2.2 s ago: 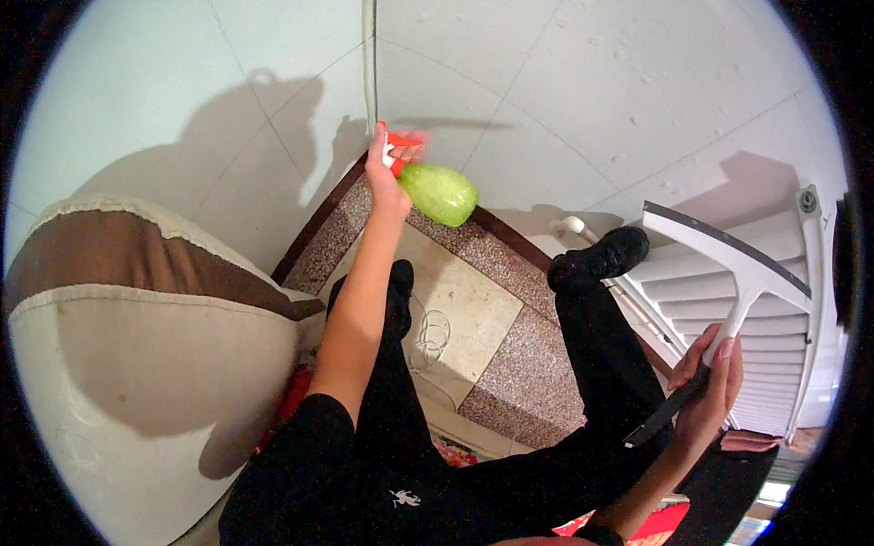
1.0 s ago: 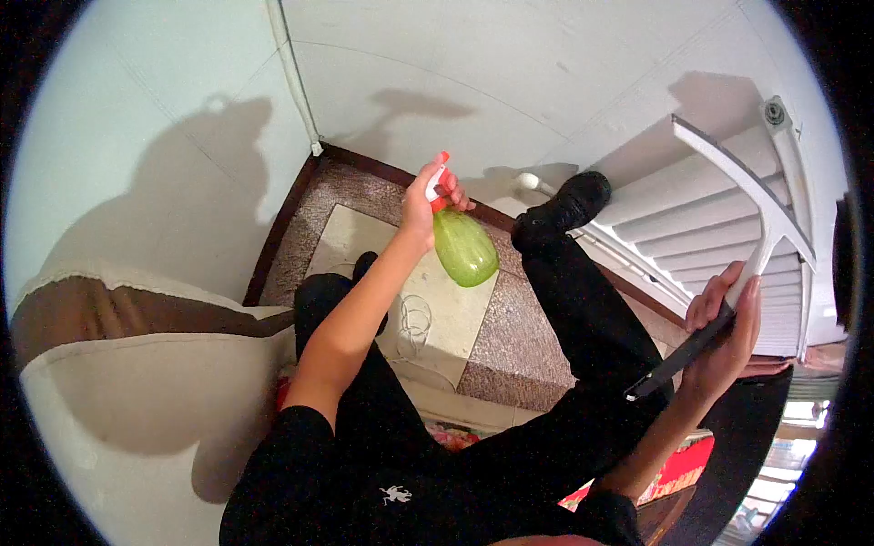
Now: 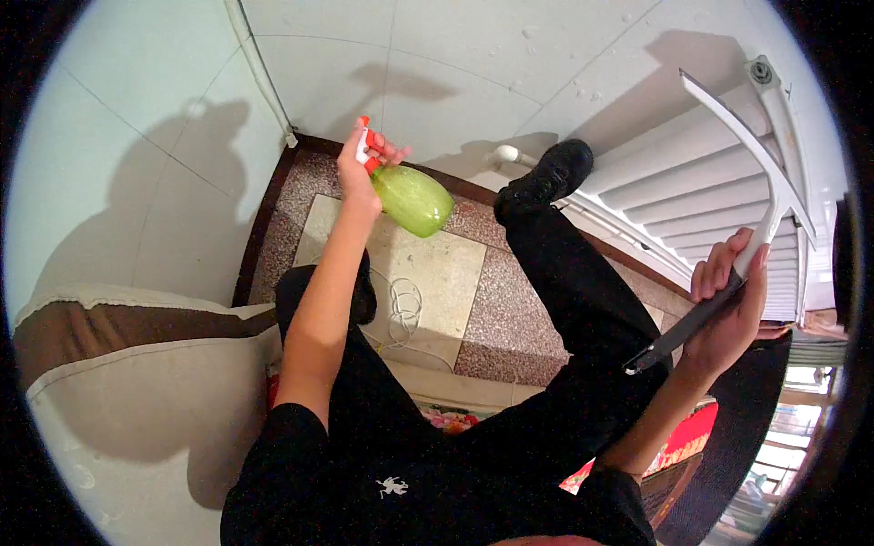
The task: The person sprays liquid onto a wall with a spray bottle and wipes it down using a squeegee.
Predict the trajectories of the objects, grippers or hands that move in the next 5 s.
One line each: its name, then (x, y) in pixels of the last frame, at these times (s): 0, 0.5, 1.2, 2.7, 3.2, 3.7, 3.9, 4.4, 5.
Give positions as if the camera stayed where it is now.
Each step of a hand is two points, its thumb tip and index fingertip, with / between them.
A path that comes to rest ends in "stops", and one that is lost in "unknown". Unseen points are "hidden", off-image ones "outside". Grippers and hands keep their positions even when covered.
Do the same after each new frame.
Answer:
green spray bottle: (403, 192) (348, 168) (340, 154) (365, 174) (423, 210) (415, 217) (416, 221) (403, 207) (410, 218)
white squeegee with gray handle: (767, 228) (767, 228) (764, 226) (760, 218) (755, 218) stops
left hand: (355, 121)/(376, 144) (282, 124)/(305, 133) (263, 136)/(297, 128) (306, 127)/(323, 138) (377, 140)/(401, 155) (428, 150)/(429, 166) (439, 159)/(429, 169) (410, 139)/(406, 154) (440, 156)/(436, 169)
right hand: (768, 250)/(736, 239) (764, 249)/(736, 240) (760, 248)/(733, 239) (754, 243)/(723, 238) (752, 242)/(720, 231) stops

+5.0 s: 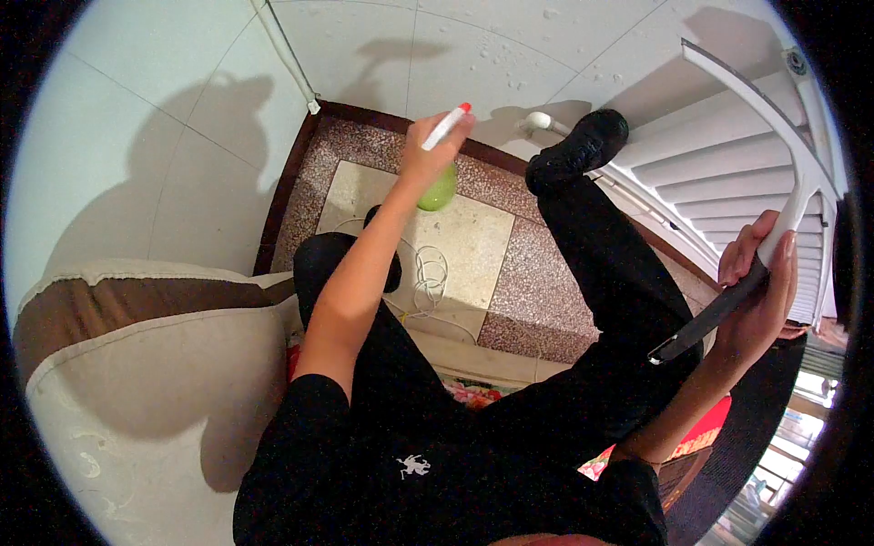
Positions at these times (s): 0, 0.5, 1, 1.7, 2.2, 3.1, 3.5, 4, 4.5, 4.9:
green spray bottle: (438, 184) (437, 181) (429, 169) (414, 156) (393, 141) (376, 136) (361, 133) (411, 158) (433, 170) (429, 167)
white squeegee with gray handle: (793, 210) (792, 213) (790, 209) (789, 206) (789, 206) (786, 199) (781, 199) stops
left hand: (471, 120)/(466, 133) (465, 118)/(457, 134) (440, 107)/(439, 122) (406, 93)/(409, 93) (359, 83)/(354, 75) (323, 95)/(324, 94) (305, 92)/(313, 94) (378, 99)/(378, 97) (409, 110)/(406, 121) (402, 110)/(405, 111)
right hand: (789, 237)/(758, 220) (791, 238)/(757, 219) (789, 235)/(755, 218) (786, 231)/(751, 216) (783, 231)/(753, 219) (780, 228)/(748, 215) (775, 228)/(742, 215) stops

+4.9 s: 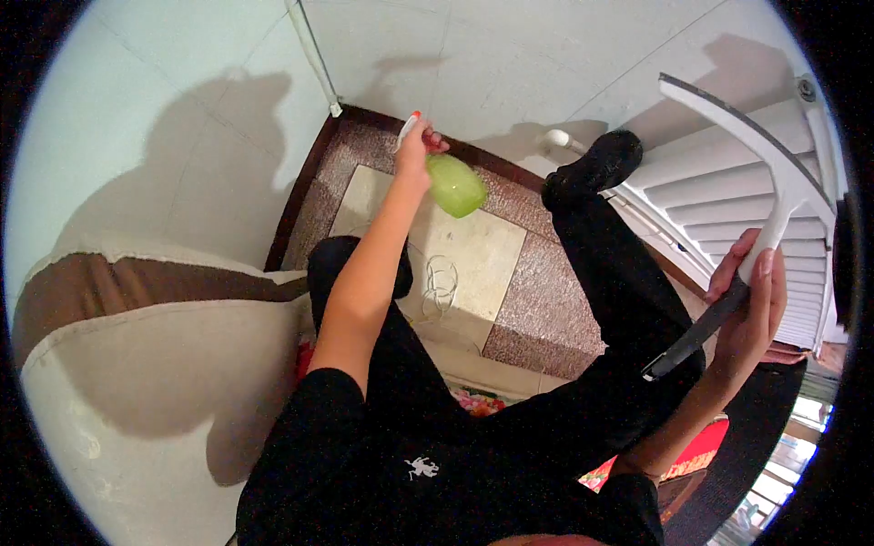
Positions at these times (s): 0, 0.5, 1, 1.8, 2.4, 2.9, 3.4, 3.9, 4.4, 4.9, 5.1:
green spray bottle: (449, 177) (443, 175) (388, 193) (390, 194) (382, 193) (390, 199) (389, 198) (394, 198) (388, 197) (383, 197) (380, 194)
white squeegee with gray handle: (777, 220) (768, 135) hidden hidden hidden hidden hidden hidden outside outside outside
left hand: (427, 120)/(429, 121) (427, 114)/(429, 119) (380, 132)/(384, 130) (415, 133)/(411, 132) (411, 136)/(406, 136) (422, 142)/(415, 142) (421, 140)/(414, 141) (421, 138)/(416, 139) (421, 141)/(414, 140) (414, 138)/(408, 138) (409, 135)/(403, 136)
right hand: (770, 249)/(739, 237) (740, 191)/(746, 161) unknown

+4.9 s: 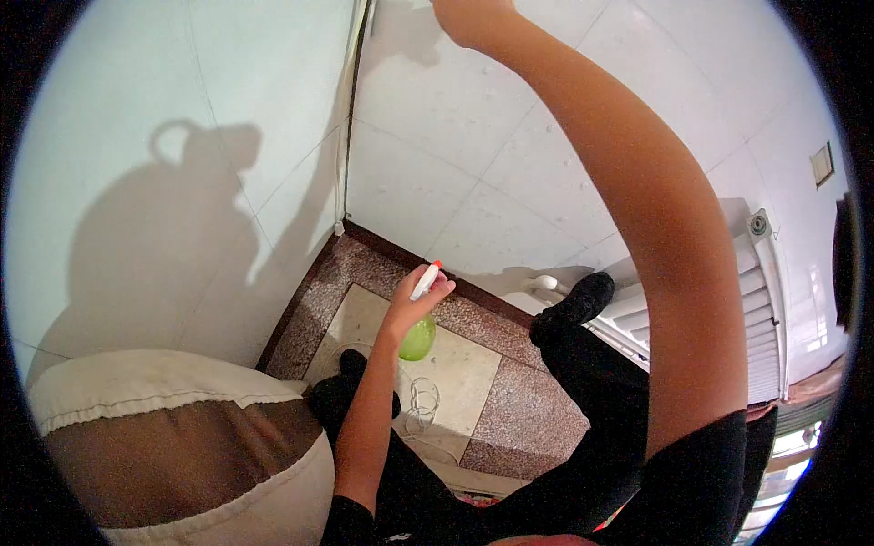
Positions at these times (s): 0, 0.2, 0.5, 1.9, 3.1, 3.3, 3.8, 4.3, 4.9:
green spray bottle: (418, 333) (415, 331) (420, 335) (429, 344) (426, 342) (428, 339) (416, 347) (388, 343) (389, 336)
white squeegee with gray handle: (447, 2) (465, 12) (548, 31) (706, 192) (594, 176) (577, 195) (543, 216) (473, 179) (373, 92)
left hand: (451, 285)/(443, 283) (449, 282)/(439, 281) (453, 289)/(443, 287) (462, 300)/(455, 297) (460, 299)/(453, 298) (463, 298)/(456, 296) (461, 325)/(454, 318) (456, 341)/(450, 328) (460, 337)/(455, 323)
right hand: (444, 1)/outside (504, 25)/(508, 16) (590, 70)/(598, 64) (688, 226)/(696, 229) (566, 208)/(579, 210) (559, 231)/(570, 236) (544, 257)/(557, 256) (488, 213)/(506, 212) (386, 110)/(409, 107)

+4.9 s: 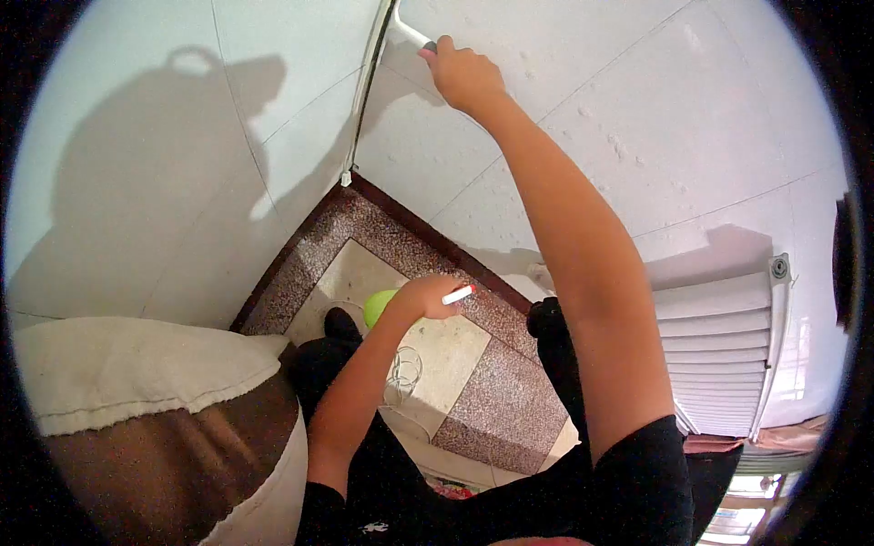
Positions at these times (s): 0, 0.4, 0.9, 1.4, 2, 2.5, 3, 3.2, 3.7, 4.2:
green spray bottle: (382, 303) (373, 306) (376, 309) (400, 327) (400, 328) (403, 329) (402, 328) (404, 327) (399, 322) (370, 302)
white squeegee with gray handle: (410, 33) (486, 68) (622, 171) (652, 212) (653, 232) (654, 247) (592, 222) (579, 214) (572, 224) (573, 237)
right hand: (421, 54)/(447, 56) (501, 98)/(524, 103) (626, 202)/(637, 207) (650, 243)/(657, 250) (634, 252)/(618, 254) (633, 255)/(613, 250) (568, 232)/(551, 233) (555, 227)/(537, 227) (548, 244)/(530, 244) (552, 256)/(534, 259)

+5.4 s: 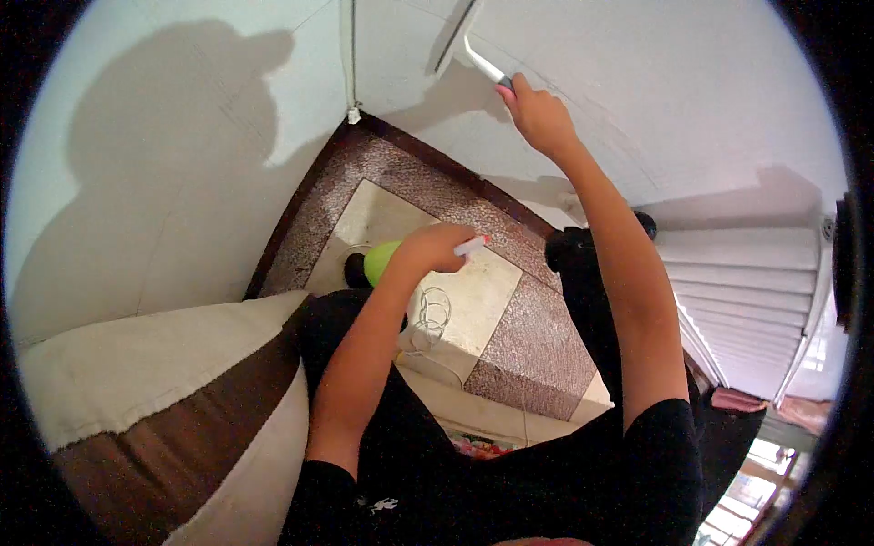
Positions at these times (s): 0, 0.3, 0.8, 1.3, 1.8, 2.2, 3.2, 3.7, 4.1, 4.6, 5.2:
green spray bottle: (384, 259) (385, 258) (391, 254) (357, 248) (380, 265) (388, 254) (419, 251) (410, 234) (415, 235) (407, 241) (430, 229)
white squeegee with gray handle: (481, 63) (559, 120) (557, 147) (387, 102) (432, 112) (495, 154) (585, 196) (583, 136) (548, 155) (521, 184) (502, 190)
left hand: (466, 260)/(470, 244) (467, 262)/(468, 255) (465, 257)/(469, 254) (437, 241)/(442, 231) (458, 260)/(465, 249) (457, 257)/(465, 248) (501, 291)/(503, 293) (471, 285)/(483, 276) (462, 297)/(484, 278) (449, 300)/(472, 275) (477, 273)/(477, 266)
right hand: (498, 91)/(517, 90) (569, 152)/(584, 153) (564, 179)/(578, 179) (402, 126)/(418, 126) (445, 135)/(460, 139) (501, 179)/(515, 184) (563, 224)/(558, 229) (557, 150)/(556, 156) (528, 163)/(526, 163) (505, 189)/(502, 189) (491, 194)/(489, 194)

